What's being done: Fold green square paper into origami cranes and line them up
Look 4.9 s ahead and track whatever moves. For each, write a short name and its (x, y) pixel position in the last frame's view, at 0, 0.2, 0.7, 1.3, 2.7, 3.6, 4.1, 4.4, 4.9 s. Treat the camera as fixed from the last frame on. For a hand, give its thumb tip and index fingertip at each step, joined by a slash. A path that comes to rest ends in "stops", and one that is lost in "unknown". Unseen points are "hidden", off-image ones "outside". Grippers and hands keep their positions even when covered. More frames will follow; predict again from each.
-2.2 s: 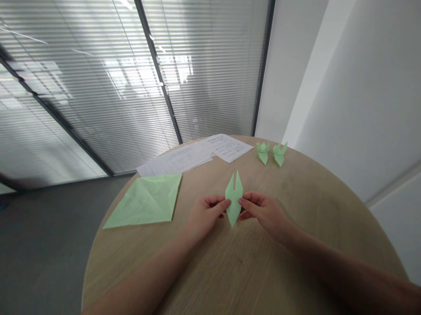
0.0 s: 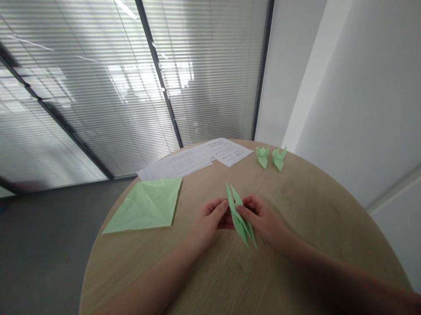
left hand: (232, 201)/(238, 209) (241, 213)/(238, 207) (228, 202)/(228, 196) (222, 202)/(223, 196) (216, 192)/(222, 188) (236, 211)/(233, 211) (235, 211)/(232, 214) (230, 206)/(225, 209) (231, 207)/(228, 210)
right hand: (236, 207)/(238, 210) (237, 205)/(243, 211) (232, 217)/(231, 211) (232, 221)/(232, 217) (232, 220)/(233, 219) (234, 216)/(232, 215) (237, 210)/(235, 212) (239, 207)/(242, 211) (242, 206)/(244, 209)

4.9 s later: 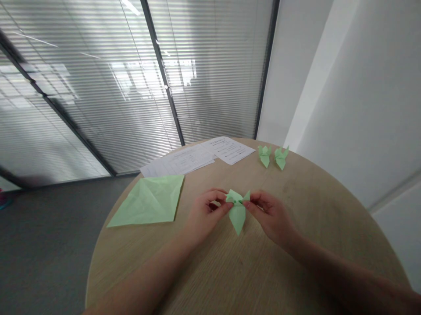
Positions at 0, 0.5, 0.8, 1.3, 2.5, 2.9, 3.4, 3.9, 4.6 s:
green origami crane: (237, 209) (237, 208) (237, 209) (242, 209) (237, 217) (237, 216) (237, 216) (238, 215) (230, 192)
left hand: (233, 203)/(229, 207) (234, 205)/(233, 207) (232, 203)/(231, 206) (237, 206)/(231, 209) (238, 218)/(229, 228) (236, 219)/(227, 226) (235, 218)/(226, 226) (235, 216)/(226, 224) (229, 197)/(228, 203)
right hand: (244, 202)/(245, 206) (242, 207)/(243, 202) (244, 204)/(247, 212) (246, 202)/(251, 210) (243, 219)/(251, 223) (245, 215)/(253, 220) (248, 215)/(254, 220) (248, 214)/(254, 218) (248, 195)/(249, 185)

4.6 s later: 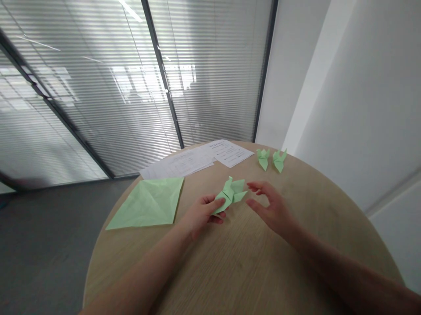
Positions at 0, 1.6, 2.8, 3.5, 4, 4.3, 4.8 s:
green origami crane: (230, 193) hidden (297, 168) stops
green square paper sheet: (150, 203) (150, 203) (150, 203) (150, 203) (150, 203) (150, 204) (217, 218)
left hand: (229, 199)/(227, 204) (228, 212)/(231, 217) (224, 212)/(228, 204) (226, 202)/(228, 203) (199, 190)/(194, 189) (173, 191)/(172, 196) (230, 210)/(229, 216)

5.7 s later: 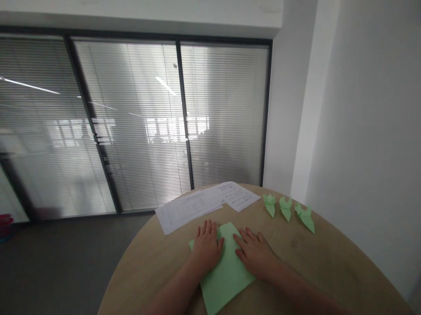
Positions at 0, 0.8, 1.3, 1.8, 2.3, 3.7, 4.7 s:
green square paper sheet: (225, 262) (236, 249) (236, 249) (236, 249) (234, 245) (236, 236) (237, 248)
left hand: (222, 238)/(216, 223) (224, 241)/(216, 227) (212, 232)/(206, 226) (215, 234)/(210, 228) (216, 232)/(213, 218) (221, 236)/(223, 231) (204, 223)/(210, 222)
right hand: (237, 250)/(234, 236) (246, 239)/(247, 226) (256, 234)/(256, 226) (252, 236)/(255, 226) (255, 232)/(255, 224) (254, 226)/(251, 222) (256, 238)/(249, 235)

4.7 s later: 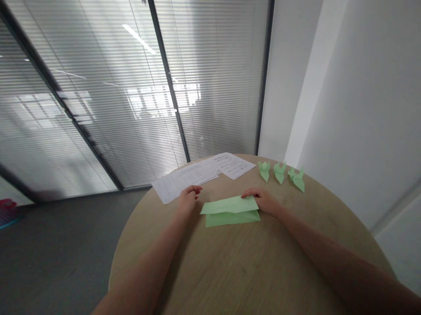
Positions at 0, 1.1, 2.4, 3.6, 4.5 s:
green square paper sheet: (231, 210) (231, 212) (227, 195) (228, 185) (226, 223)
left hand: (199, 192)/(205, 190) (221, 210)/(218, 198) (211, 190)/(214, 196) (213, 193)/(212, 201) (225, 206)/(222, 214)
right hand: (248, 200)/(242, 198) (243, 205)/(240, 195) (242, 192)/(241, 197) (242, 192)/(244, 197) (241, 209)/(243, 211)

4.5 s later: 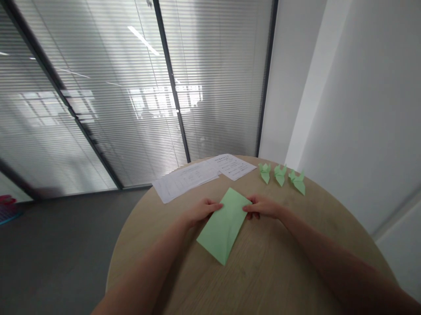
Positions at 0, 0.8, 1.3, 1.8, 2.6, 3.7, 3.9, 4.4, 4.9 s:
green square paper sheet: (226, 224) (227, 213) (231, 215) (230, 218) (230, 221) (229, 224) (229, 224) (231, 222) (232, 217)
left hand: (225, 206)/(221, 215) (225, 200)/(222, 207) (228, 202)/(228, 207) (227, 200)/(228, 204) (223, 196)/(224, 201) (222, 195)/(220, 199) (222, 195)/(220, 198) (222, 195)/(221, 199) (224, 199)/(223, 204)
right hand: (242, 211)/(243, 212) (239, 197)/(244, 203) (238, 197)/(237, 200) (236, 201)/(236, 206) (237, 200)/(239, 206) (236, 203)/(238, 209) (235, 203)/(239, 209) (236, 201)/(240, 207) (239, 196)/(241, 202)

